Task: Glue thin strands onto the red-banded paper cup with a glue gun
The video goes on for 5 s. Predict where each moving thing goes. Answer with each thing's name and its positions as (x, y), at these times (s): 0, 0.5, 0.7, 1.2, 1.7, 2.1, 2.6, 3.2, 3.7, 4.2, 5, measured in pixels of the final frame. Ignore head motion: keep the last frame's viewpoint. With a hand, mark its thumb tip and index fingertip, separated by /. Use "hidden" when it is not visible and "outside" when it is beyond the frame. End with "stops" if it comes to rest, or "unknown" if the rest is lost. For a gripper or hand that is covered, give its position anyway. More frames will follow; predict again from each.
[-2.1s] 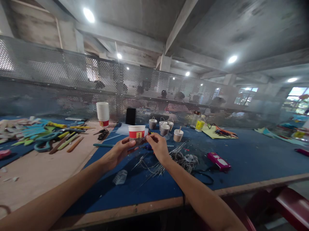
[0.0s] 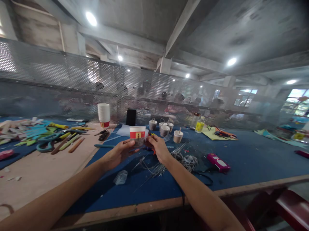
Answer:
red-banded paper cup: (138, 135) (138, 134) (139, 134) (135, 132) (132, 131) (132, 131) (133, 132) (131, 131) (132, 133) (130, 132) (130, 131)
blue glue gun: (149, 149) (149, 149) (149, 149) (149, 149) (149, 149) (149, 149) (156, 150) (159, 134) (154, 132) (148, 135) (148, 137)
thin gray strand: (145, 140) (140, 142) (140, 142) (138, 144) (136, 145) (136, 146) (137, 148) (135, 147) hidden hidden hidden
left hand: (134, 141)/(141, 139) (136, 140)/(138, 138) (137, 140)/(139, 139) (136, 139)/(138, 137) (134, 137)/(136, 136) (133, 137)/(136, 135) (134, 139)/(138, 136) (131, 138)/(132, 135) (133, 140)/(134, 135) (134, 139)/(134, 135) (132, 140)/(131, 135)
right hand: (147, 137)/(148, 141) (141, 141)/(145, 137) (141, 141)/(146, 137) (145, 141)/(145, 138) (150, 142)/(148, 145) (151, 142)/(151, 147) (156, 152)/(162, 151) (160, 139)/(163, 139) (150, 140)/(152, 142) (144, 142)/(143, 142) (142, 144)/(143, 144)

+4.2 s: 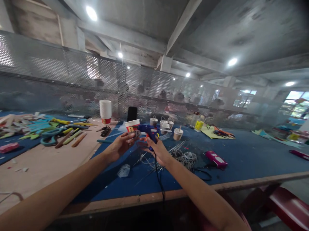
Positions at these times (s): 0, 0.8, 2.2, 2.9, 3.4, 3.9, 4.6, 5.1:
blue glue gun: (150, 132) (150, 133) (152, 137) stops
right hand: (147, 138)/(145, 138) (145, 140)/(145, 139) (148, 142)/(148, 140) (148, 142)/(150, 139) stops

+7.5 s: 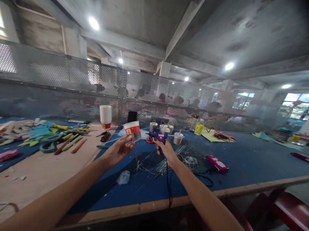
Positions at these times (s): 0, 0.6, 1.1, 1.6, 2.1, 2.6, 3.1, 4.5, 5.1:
red-banded paper cup: (132, 130) (134, 132) (133, 132) (137, 135) (139, 135) (140, 136) (141, 137) stops
blue glue gun: (159, 137) (153, 149) stops
thin gray strand: (136, 149) (137, 150) (141, 143) (146, 140) (147, 140) stops
left hand: (133, 139)/(131, 137) (135, 140)/(134, 135) (136, 140)/(134, 135) (138, 142)/(139, 137) (139, 143)/(140, 139) (138, 143)/(141, 139) (139, 144)/(142, 139) stops
right hand: (156, 140)/(157, 143) (155, 148)/(160, 151) (139, 143)/(141, 144) (150, 138)/(150, 140) (150, 138)/(150, 140) (150, 139)/(150, 140) (149, 140)/(150, 142) stops

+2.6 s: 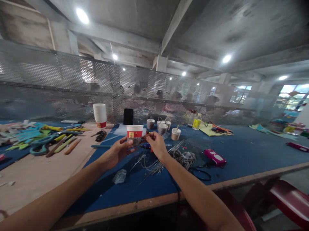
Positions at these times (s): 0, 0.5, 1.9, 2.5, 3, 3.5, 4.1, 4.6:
thin gray strand: (144, 137) (144, 138) (144, 139) (143, 140) (140, 138) (138, 141) (139, 146) (139, 147)
right hand: (146, 137)/(146, 138) (145, 137)/(146, 139) (145, 137)/(146, 139) (143, 138)/(144, 140) (143, 137)/(144, 138) (140, 139)/(141, 140) (157, 135)/(159, 135) (177, 136)/(174, 136)

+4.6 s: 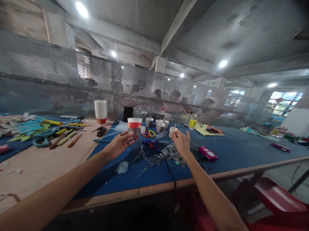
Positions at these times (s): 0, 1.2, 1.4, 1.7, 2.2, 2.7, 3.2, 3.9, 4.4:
red-banded paper cup: (134, 126) (132, 124) (132, 123) (131, 122) (130, 121) (128, 125) (125, 126) (128, 127) (128, 128)
blue glue gun: (151, 143) hidden hidden (149, 143) (152, 139) (152, 127) (147, 125) (145, 133) (144, 134)
left hand: (133, 133)/(134, 131) (133, 131)/(136, 130) (132, 130)/(131, 133) (132, 130)/(129, 134) (130, 129)/(129, 133) (125, 133)/(129, 131) (122, 134)/(124, 132) (124, 136)/(125, 135) (125, 136)/(126, 135)
right hand: (175, 134)/(172, 134) (133, 148)/(135, 150) (136, 147)/(138, 148) (154, 143)/(158, 143) (158, 143)/(161, 146) (155, 132)/(155, 133) (144, 133)/(143, 136) (141, 140)/(143, 144) (140, 142)/(143, 143)

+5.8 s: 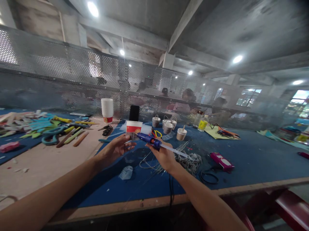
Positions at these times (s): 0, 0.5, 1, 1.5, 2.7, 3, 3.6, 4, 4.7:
blue glue gun: (151, 140) (151, 140) (152, 139) (152, 139) (152, 139) (152, 139) (152, 139) (153, 139) (156, 136)
right hand: (147, 145)/(150, 145) (148, 145)/(151, 145) (148, 144)/(152, 143) (149, 144)/(152, 141) (150, 144)/(153, 141) (150, 144)/(153, 142) (150, 144)/(153, 142) (151, 143)/(153, 141) (155, 141)/(156, 144)

